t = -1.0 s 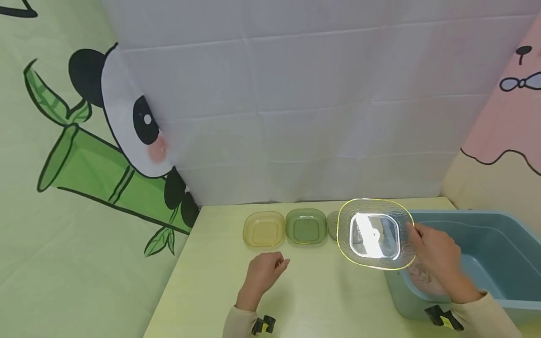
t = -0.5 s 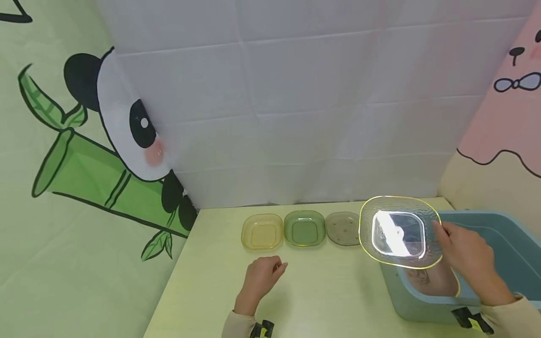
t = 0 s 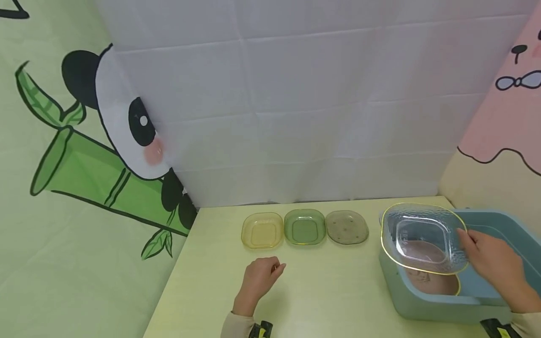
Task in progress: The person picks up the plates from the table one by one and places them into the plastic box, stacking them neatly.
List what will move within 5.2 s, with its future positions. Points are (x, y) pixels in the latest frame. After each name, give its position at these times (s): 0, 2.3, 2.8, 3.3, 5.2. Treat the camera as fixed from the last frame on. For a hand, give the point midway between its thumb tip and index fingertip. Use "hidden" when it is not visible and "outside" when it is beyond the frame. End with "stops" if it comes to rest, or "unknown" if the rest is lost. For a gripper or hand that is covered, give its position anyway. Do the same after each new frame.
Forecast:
clear plate with gold rim: (425, 239) hidden (441, 261) (440, 264) (432, 264)

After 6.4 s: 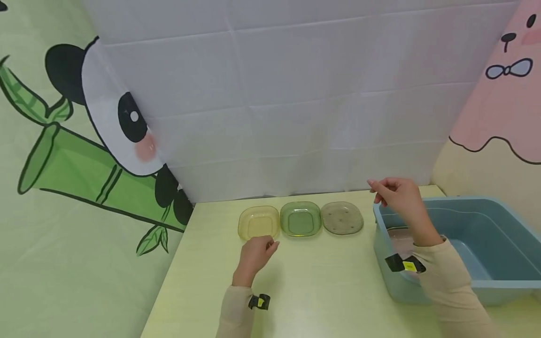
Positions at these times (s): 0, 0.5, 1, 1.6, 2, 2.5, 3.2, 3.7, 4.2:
yellow translucent plate: (259, 223) (259, 223) (259, 223) (259, 223) (259, 223) (258, 225) (253, 211) (265, 213) (284, 240)
left hand: (267, 246) (253, 237) (243, 237) (244, 242) (244, 243) (244, 242) (237, 231) (241, 231) (250, 245)
right hand: (362, 188) (331, 211) (325, 228) (328, 232) (326, 232) (327, 233) (326, 232) (326, 234) (329, 238)

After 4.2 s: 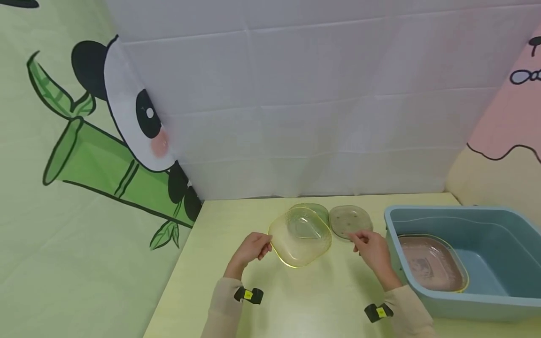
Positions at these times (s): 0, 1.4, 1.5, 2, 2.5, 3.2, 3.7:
yellow translucent plate: (300, 238) (322, 259) (322, 259) (324, 251) (341, 234) (393, 230) (416, 225)
left hand: (263, 243) (279, 252) (278, 252) (279, 244) (275, 237) (268, 241) (270, 246)
right hand: (342, 237) (341, 249) (341, 250) (344, 247) (369, 236) (424, 236) (443, 232)

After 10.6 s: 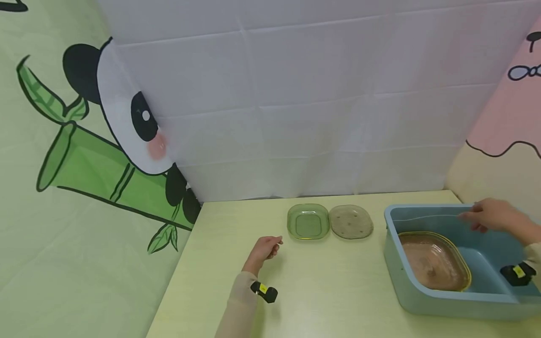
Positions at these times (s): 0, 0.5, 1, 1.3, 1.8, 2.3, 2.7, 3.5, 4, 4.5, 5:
green translucent plate: (308, 222) (308, 222) (308, 222) (308, 222) (308, 222) (308, 222) (307, 223) (306, 218) (306, 238) (312, 260) (319, 266)
left hand: (275, 240) (281, 239) (284, 239) (285, 241) (293, 240) (294, 238) (290, 238) (277, 234) (270, 246) (269, 258) (272, 258)

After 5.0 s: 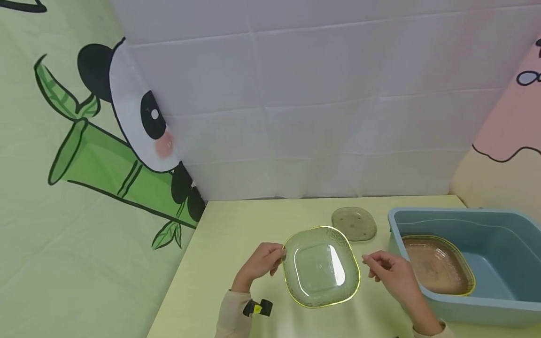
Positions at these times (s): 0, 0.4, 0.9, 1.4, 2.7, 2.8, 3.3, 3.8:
green translucent plate: (321, 267) (325, 268) (326, 272) (324, 274) (343, 250) (348, 246) (378, 239) (430, 232)
right hand: (356, 257) (359, 264) (356, 270) (349, 274) (369, 258) (376, 256) (409, 251) (466, 248)

